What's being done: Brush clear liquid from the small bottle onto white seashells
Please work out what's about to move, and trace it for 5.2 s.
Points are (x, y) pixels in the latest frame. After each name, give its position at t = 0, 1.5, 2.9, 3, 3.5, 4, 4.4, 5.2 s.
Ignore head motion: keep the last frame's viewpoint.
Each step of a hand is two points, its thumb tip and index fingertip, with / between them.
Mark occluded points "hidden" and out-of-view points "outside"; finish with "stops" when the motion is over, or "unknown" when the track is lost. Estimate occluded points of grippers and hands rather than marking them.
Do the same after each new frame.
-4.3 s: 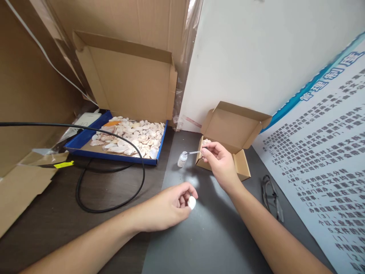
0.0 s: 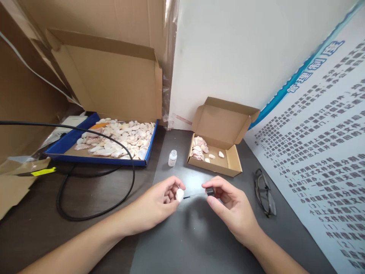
left hand: (185, 203)/(185, 193) (185, 205)/(186, 195) (187, 201)/(187, 197) (186, 202)/(187, 194) (186, 204)/(185, 200) (183, 205)/(188, 199) stops

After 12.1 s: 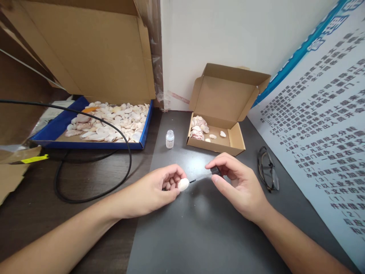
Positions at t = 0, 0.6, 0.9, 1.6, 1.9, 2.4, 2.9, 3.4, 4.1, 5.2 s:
black bottle cap with applicator brush: (206, 174) (206, 173) (207, 174) (204, 178) (203, 178) (203, 182) (204, 182) (204, 181) (202, 181) (201, 179)
right hand: (212, 175)/(207, 172) (211, 175)/(206, 171) (211, 176)/(206, 172) (210, 180)/(204, 175) (209, 181)/(203, 176) (209, 185)/(202, 178) stops

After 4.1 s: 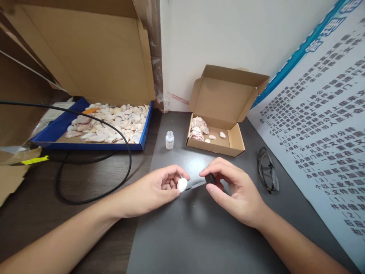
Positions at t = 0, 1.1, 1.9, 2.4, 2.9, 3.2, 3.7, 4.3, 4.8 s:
right hand: (208, 185)/(201, 180) (207, 185)/(201, 179) (208, 185)/(202, 180) (207, 186)/(201, 180) (207, 186)/(201, 179) (208, 184)/(202, 177) (202, 190)/(200, 178) (203, 186)/(201, 175) (205, 183)/(205, 172)

